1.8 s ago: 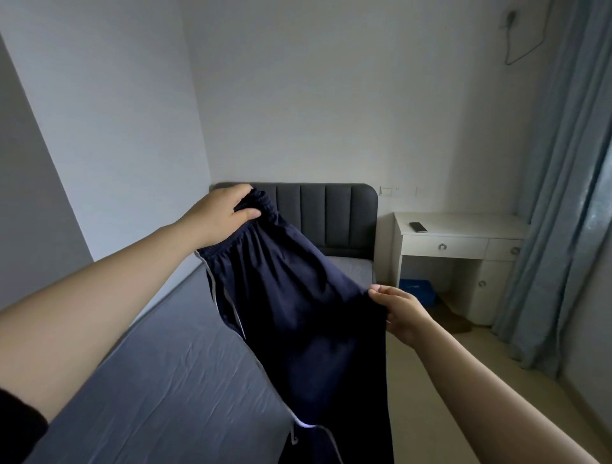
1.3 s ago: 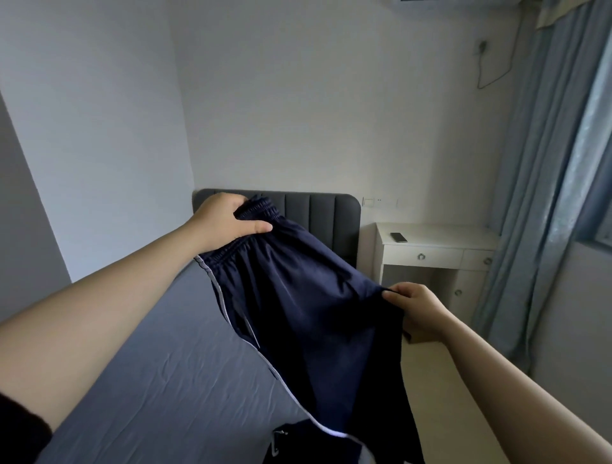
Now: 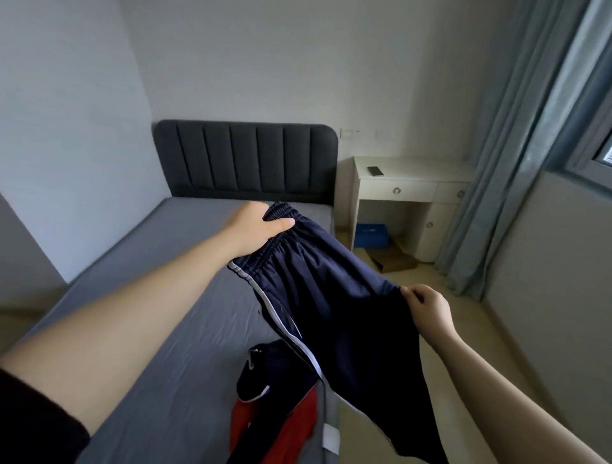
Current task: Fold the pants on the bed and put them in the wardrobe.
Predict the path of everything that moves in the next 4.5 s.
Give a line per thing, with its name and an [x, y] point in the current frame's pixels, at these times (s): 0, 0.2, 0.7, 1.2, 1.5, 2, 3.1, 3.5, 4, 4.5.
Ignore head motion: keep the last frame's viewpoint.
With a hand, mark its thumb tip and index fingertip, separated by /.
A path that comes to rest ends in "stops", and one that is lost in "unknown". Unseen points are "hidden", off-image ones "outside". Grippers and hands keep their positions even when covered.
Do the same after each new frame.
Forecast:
navy track pants with white side stripes: [349, 325] [305, 339] [159, 403] [128, 427] [102, 440] [80, 446] [75, 443] [78, 444] [75, 434] [95, 436]
left hand: [293, 219]/[265, 229] [240, 245]/[212, 255] [95, 321]/[65, 334] [36, 378]/[16, 399] [17, 408]/[6, 425] [6, 423]/outside [24, 415]/[24, 412] [50, 421]/[51, 419] [107, 437]/[108, 434] [144, 458]/[153, 451]
right hand: [402, 288]/[403, 303] [353, 302]/[353, 316] [203, 368]/[199, 379] [157, 381]/[157, 390] [128, 395]/[130, 402] [100, 399]/[105, 405] [89, 402]/[102, 391] [108, 426]/[120, 411] [155, 461]/[169, 441] outside

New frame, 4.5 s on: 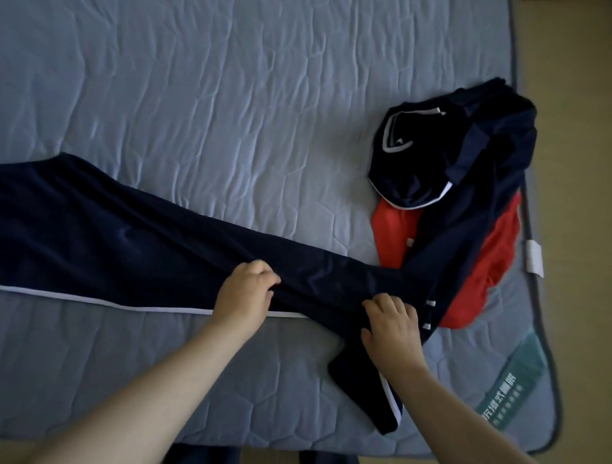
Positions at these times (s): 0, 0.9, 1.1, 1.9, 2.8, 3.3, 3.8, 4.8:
navy track pants with white side stripes: [158, 254] [207, 234] [220, 222] [225, 235] [221, 243] [237, 227] [234, 221] [214, 236]
left hand: [271, 286]/[278, 274] [298, 199]/[303, 202] [301, 193]/[305, 196] [305, 260]/[308, 248] [308, 238]/[300, 246] [324, 206]/[316, 211] [319, 201]/[316, 203] [316, 218]/[316, 208]
right hand: [369, 336]/[366, 312] [428, 221]/[435, 221] [423, 229]/[423, 245] [396, 306]/[396, 306] [427, 265]/[433, 282] [449, 245]/[447, 259] [443, 249]/[440, 256] [432, 253]/[439, 261]

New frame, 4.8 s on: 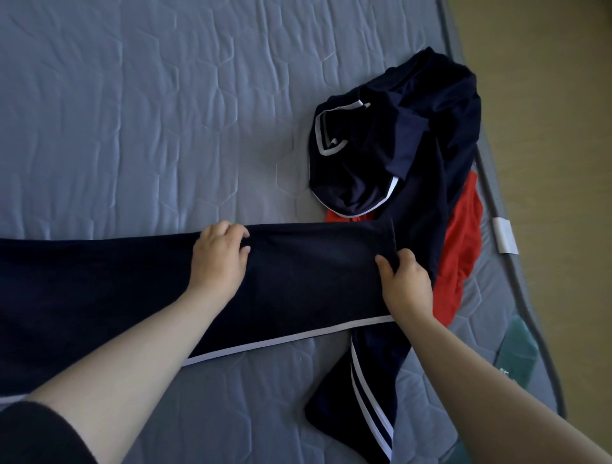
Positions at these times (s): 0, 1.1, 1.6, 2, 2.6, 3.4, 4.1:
navy track pants with white side stripes: [143, 287] [153, 283] [153, 283] [131, 291] [20, 312] [59, 325] [131, 295]
left hand: [244, 246]/[242, 233] outside outside outside outside outside [92, 359]/[102, 324]
right hand: [382, 254]/[394, 259] [25, 343]/[30, 338] outside outside outside outside [179, 285]/[176, 281]

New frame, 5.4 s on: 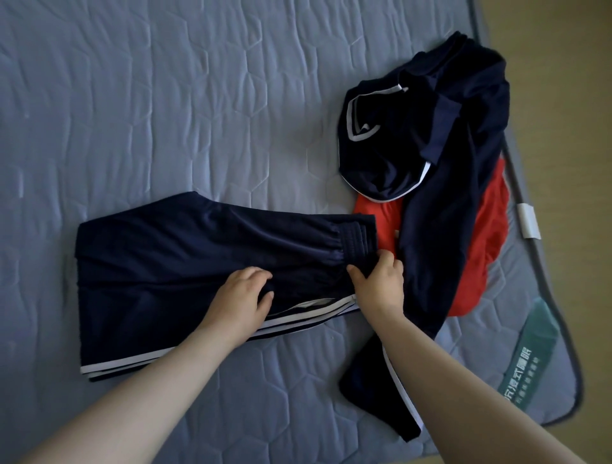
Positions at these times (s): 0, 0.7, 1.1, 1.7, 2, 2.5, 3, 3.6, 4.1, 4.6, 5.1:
navy track pants with white side stripes: [215, 273] [216, 270] [210, 276] [195, 286] [258, 272] [300, 257] [304, 267] [313, 263] [311, 276] [301, 277] hidden
left hand: [272, 287]/[271, 268] [158, 297]/[152, 286] [116, 300]/[94, 297] [136, 283]/[133, 268] [257, 270]/[252, 235] [352, 266]/[348, 245] [261, 272]/[267, 264] [270, 263]/[252, 265] [271, 270]/[256, 269] [227, 247]/[207, 245] unknown
right hand: [350, 266]/[378, 255] [233, 271]/[241, 252] [190, 270]/[218, 247] [256, 282]/[269, 266] [346, 276]/[351, 263] [392, 267]/[383, 265] [343, 269]/[351, 277] [368, 251]/[379, 254] [346, 267]/[357, 268] [370, 254]/[379, 248] unknown

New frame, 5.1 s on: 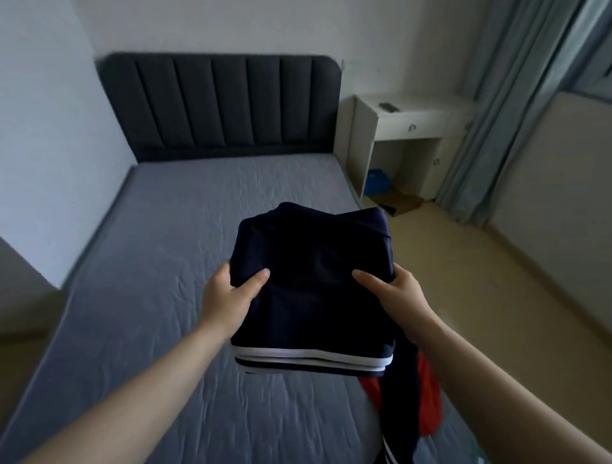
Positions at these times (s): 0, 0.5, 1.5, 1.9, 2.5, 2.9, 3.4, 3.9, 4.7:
navy track pants with white side stripes: [313, 289] [270, 46] hidden hidden hidden hidden hidden hidden hidden
left hand: [266, 269]/[258, 263] outside unknown
right hand: [354, 272]/[360, 269] outside unknown

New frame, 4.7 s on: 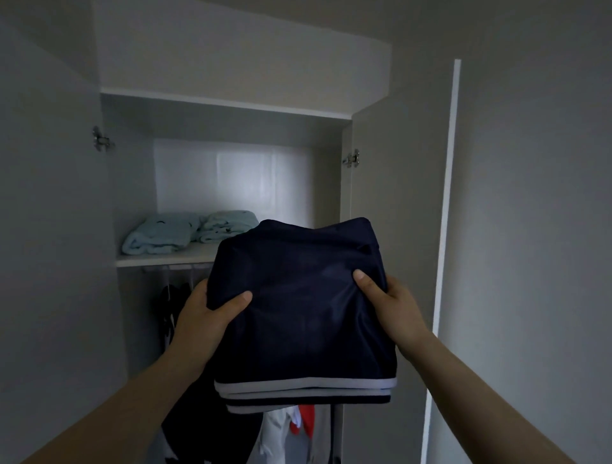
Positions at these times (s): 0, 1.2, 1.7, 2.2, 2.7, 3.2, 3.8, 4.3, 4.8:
navy track pants with white side stripes: [301, 314] [286, 232] [286, 236] [284, 229] [282, 234] [281, 233] [282, 227] stops
left hand: [251, 292]/[234, 271] [267, 221]/[257, 215] [266, 227]/[260, 227] [277, 226]/[276, 225] [277, 242]/[278, 232] [275, 240]/[277, 233] [277, 234]/[275, 227] stops
right hand: [359, 269]/[352, 275] [309, 214]/[306, 220] [302, 222]/[306, 230] [289, 230]/[289, 223] [291, 241]/[291, 233] [290, 243]/[290, 234] [290, 236]/[289, 229] stops

